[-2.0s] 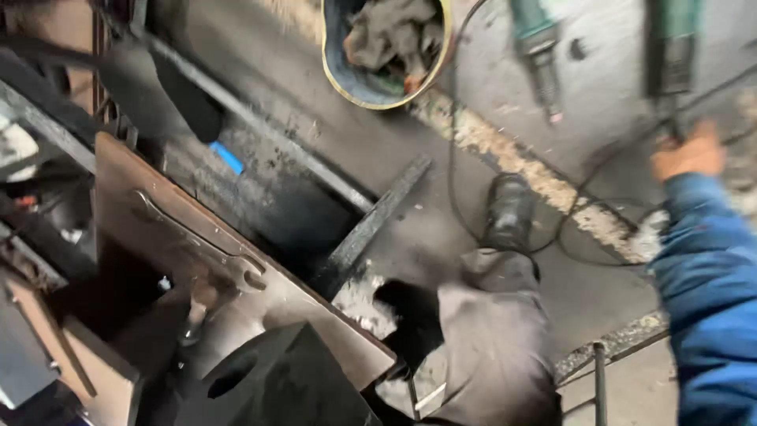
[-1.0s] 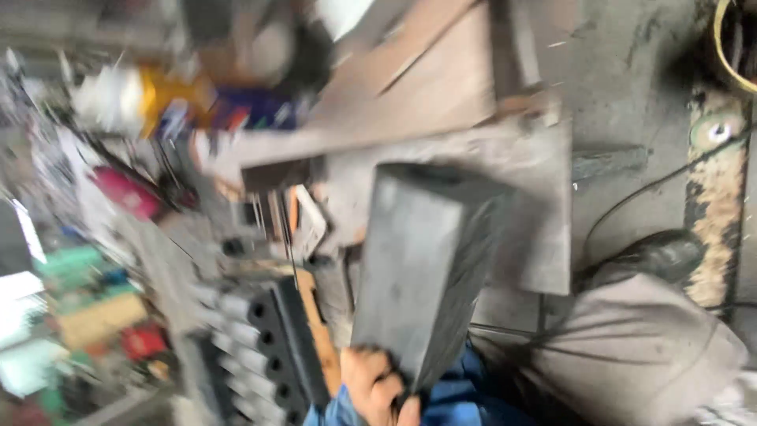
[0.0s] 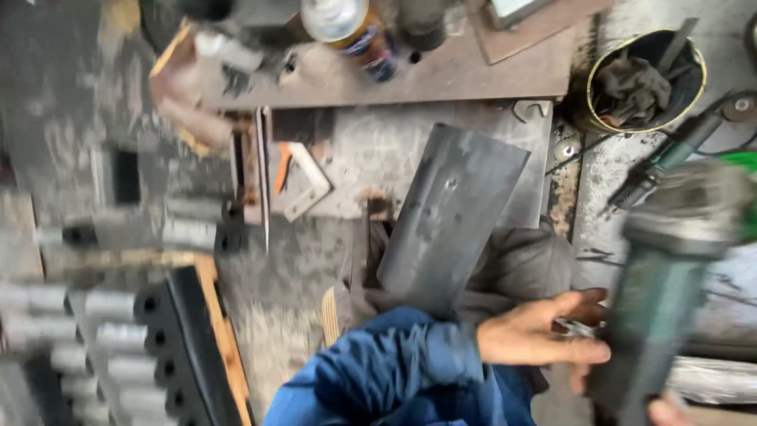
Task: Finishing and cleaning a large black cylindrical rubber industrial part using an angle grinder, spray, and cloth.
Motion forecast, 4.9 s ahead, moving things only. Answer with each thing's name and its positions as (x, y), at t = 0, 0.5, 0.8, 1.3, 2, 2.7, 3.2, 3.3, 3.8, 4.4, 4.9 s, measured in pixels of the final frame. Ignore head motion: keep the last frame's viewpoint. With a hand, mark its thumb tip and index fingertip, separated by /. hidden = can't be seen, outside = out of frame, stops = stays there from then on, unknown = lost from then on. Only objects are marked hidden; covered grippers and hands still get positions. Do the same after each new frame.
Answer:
angle grinder with green disc: (662, 290) (533, 238) (551, 231) (529, 202) (455, 261) (455, 249) (450, 248) (451, 254) (448, 258) (449, 237) (446, 225)
left hand: (596, 345)/(595, 291) (568, 330)/(545, 304) (559, 345)/(508, 263) (541, 329)/(550, 294) (495, 285)/(503, 269) (486, 270)/(495, 257) (481, 268)/(489, 253) (481, 269)/(486, 254) (480, 275)/(484, 261) (485, 264)/(487, 253) (477, 254)/(482, 246)
right hand: (652, 392)/(607, 340) (576, 303)/(583, 267) (535, 254)/(550, 239) (505, 213)/(499, 204) (468, 293)/(472, 256) (467, 273)/(467, 238) (464, 270)/(463, 233) (468, 271)/(464, 236) (466, 277)/(463, 242) (456, 265)/(458, 228) (447, 257)/(455, 219)

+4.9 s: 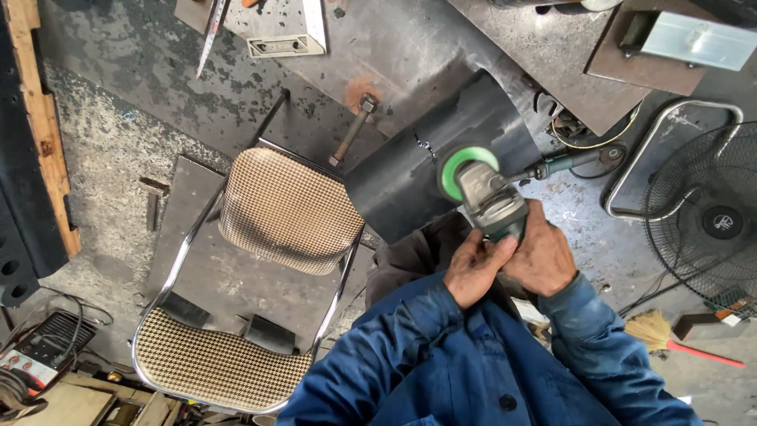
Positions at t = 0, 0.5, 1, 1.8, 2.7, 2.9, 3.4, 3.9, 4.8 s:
large black rubber part: (440, 155) (440, 155) (440, 155) (440, 155) (440, 155) (440, 155) (440, 155) (440, 155) (448, 187)
angle grinder with green disc: (490, 199) (486, 198) (469, 203) (477, 207) (480, 207) (476, 217) (465, 219) (516, 190) (532, 210)
left hand: (506, 247)/(501, 232) (504, 249)/(504, 229) (494, 246)/(495, 225) (497, 251)/(496, 231) (496, 252)/(495, 232) (499, 259)/(497, 239) (492, 260)/(491, 244) (471, 251)/(472, 238) (387, 203)/(386, 199)
right hand: (487, 243)/(517, 208) (489, 244)/(519, 207) (482, 239)/(506, 203) (481, 245)/(511, 210) (484, 248)/(508, 211) (484, 254)/(510, 217) (483, 252)/(501, 214) (506, 237)/(544, 206) (529, 273)/(553, 239)

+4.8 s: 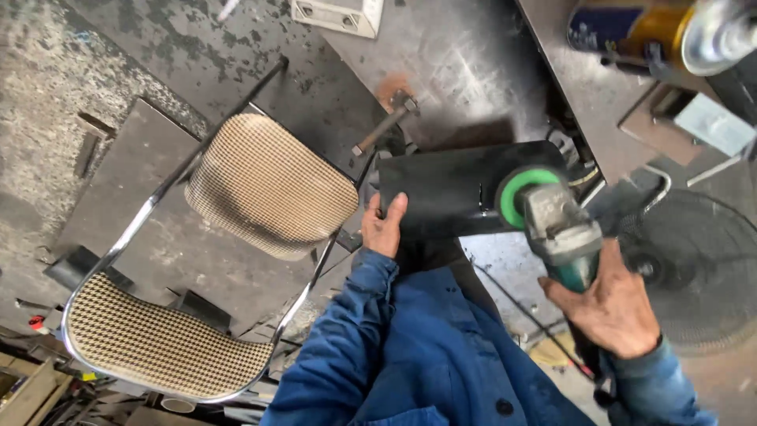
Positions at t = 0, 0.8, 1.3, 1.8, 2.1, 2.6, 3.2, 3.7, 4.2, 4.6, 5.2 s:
angle grinder with green disc: (557, 227) (527, 247) (526, 252) (527, 269) (538, 253) (547, 244) (546, 239) (528, 239) (513, 264) (509, 268) (505, 261)
left hand: (399, 195)/(392, 190) (412, 206)/(407, 196) (413, 207)/(409, 197) (414, 204)/(409, 195) (413, 203)/(406, 194) (414, 205)/(407, 197) (413, 205)/(406, 196) (412, 203)/(406, 194) (407, 192)/(403, 186) (403, 184)/(399, 180) (399, 178)/(398, 177)
right hand: (546, 287)/(573, 258) (522, 299)/(560, 261) (523, 302)/(556, 262) (520, 316)/(557, 287) (530, 306)/(568, 277) (535, 298)/(569, 264) (536, 292)/(573, 259) (522, 293)/(560, 263) (510, 311)/(542, 280) (508, 313)/(536, 278) (504, 304)/(536, 270)

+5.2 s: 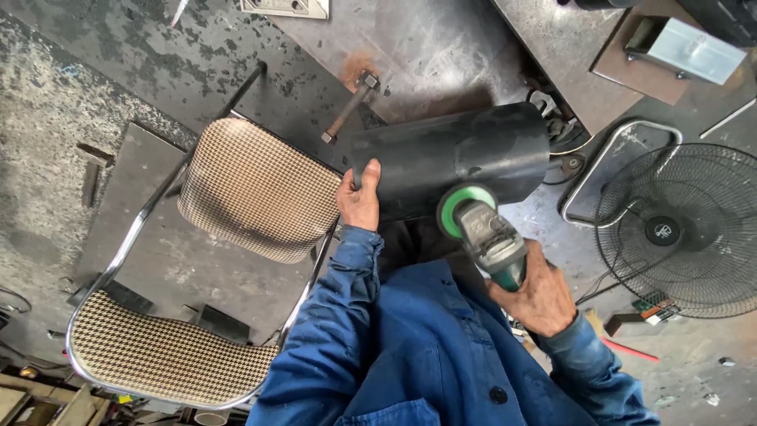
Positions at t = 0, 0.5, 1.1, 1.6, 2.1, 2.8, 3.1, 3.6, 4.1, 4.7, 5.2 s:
angle grinder with green disc: (488, 237) (481, 234) (478, 231) (480, 216) (482, 216) (473, 222) (472, 222) (473, 226) (472, 218) (487, 215) (517, 211)
left hand: (373, 166)/(374, 166) (373, 163)/(377, 166) (373, 162)/(377, 165) (372, 161)/(370, 163) (368, 159)/(368, 160) (366, 148)/(348, 161) (365, 148)/(343, 163) (365, 146)/(351, 159) (364, 147)/(366, 152) stops
right hand: (491, 280)/(522, 242) (488, 277)/(515, 236) (486, 275)/(511, 232) (487, 265)/(512, 216) (488, 264)/(514, 220) (481, 263)/(504, 219) (481, 259)/(505, 217) (481, 262)/(503, 221) (472, 259)/(496, 220) (480, 254)/(513, 218) (498, 253)/(536, 225)

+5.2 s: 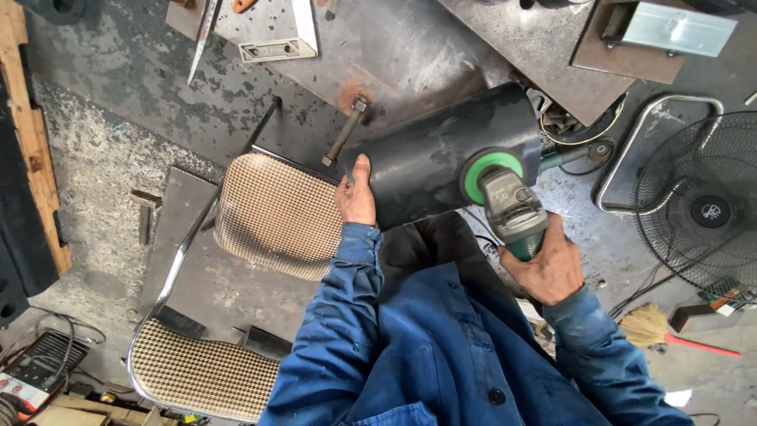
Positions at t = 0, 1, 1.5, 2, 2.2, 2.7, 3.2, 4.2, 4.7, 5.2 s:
large black rubber part: (442, 154) (438, 153) (444, 161) (435, 152) (430, 151) (430, 151) stops
angle grinder with green disc: (512, 205) (457, 221) (551, 229) (467, 228) (434, 222) (410, 214) (404, 219) (399, 223) (414, 222) (429, 206)
left hand: (360, 160)/(368, 166) (354, 164)/(367, 167) (358, 191)/(374, 190) (350, 199)/(375, 190) (350, 204)/(375, 198) (357, 208)/(382, 210) (359, 212)/(380, 208) (358, 213)/(381, 210) (355, 211)/(375, 206) (353, 210)/(372, 207)
right hand: (498, 248)/(534, 216) (463, 262)/(490, 221) (527, 269)/(570, 243) (468, 268)/(502, 221) (445, 263)/(469, 217) (426, 252)/(442, 208) (428, 256)/(443, 214) (424, 259)/(437, 215) (434, 259)/(448, 216) (439, 250)/(459, 210)

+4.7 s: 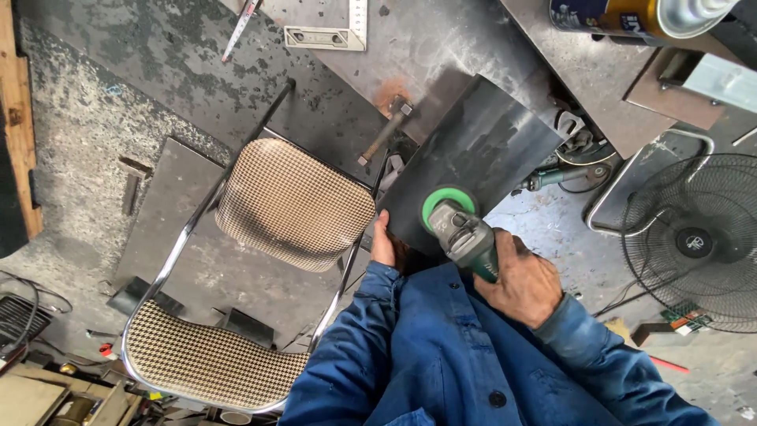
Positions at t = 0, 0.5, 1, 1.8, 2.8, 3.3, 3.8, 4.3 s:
large black rubber part: (468, 166) (466, 164) (464, 160) (462, 166) (464, 166) (462, 166) (459, 167) (449, 162)
angle grinder with green disc: (461, 233) (478, 218) (485, 206) (478, 239) (477, 223) (473, 209) (489, 214) (516, 238)
left hand: (384, 211)/(403, 207) (382, 209)/(400, 208) (380, 208)/(393, 221) (381, 208)/(400, 204) (379, 207)/(393, 223) (377, 206)/(387, 231) (374, 209)/(384, 236) (376, 210)/(380, 213)
right hand: (479, 273)/(499, 231) (484, 264)/(509, 227) (490, 254)/(517, 215) (490, 271)/(513, 230) (494, 260)/(515, 220) (491, 250)/(514, 208) (497, 253)/(525, 209) (512, 279)/(545, 244)

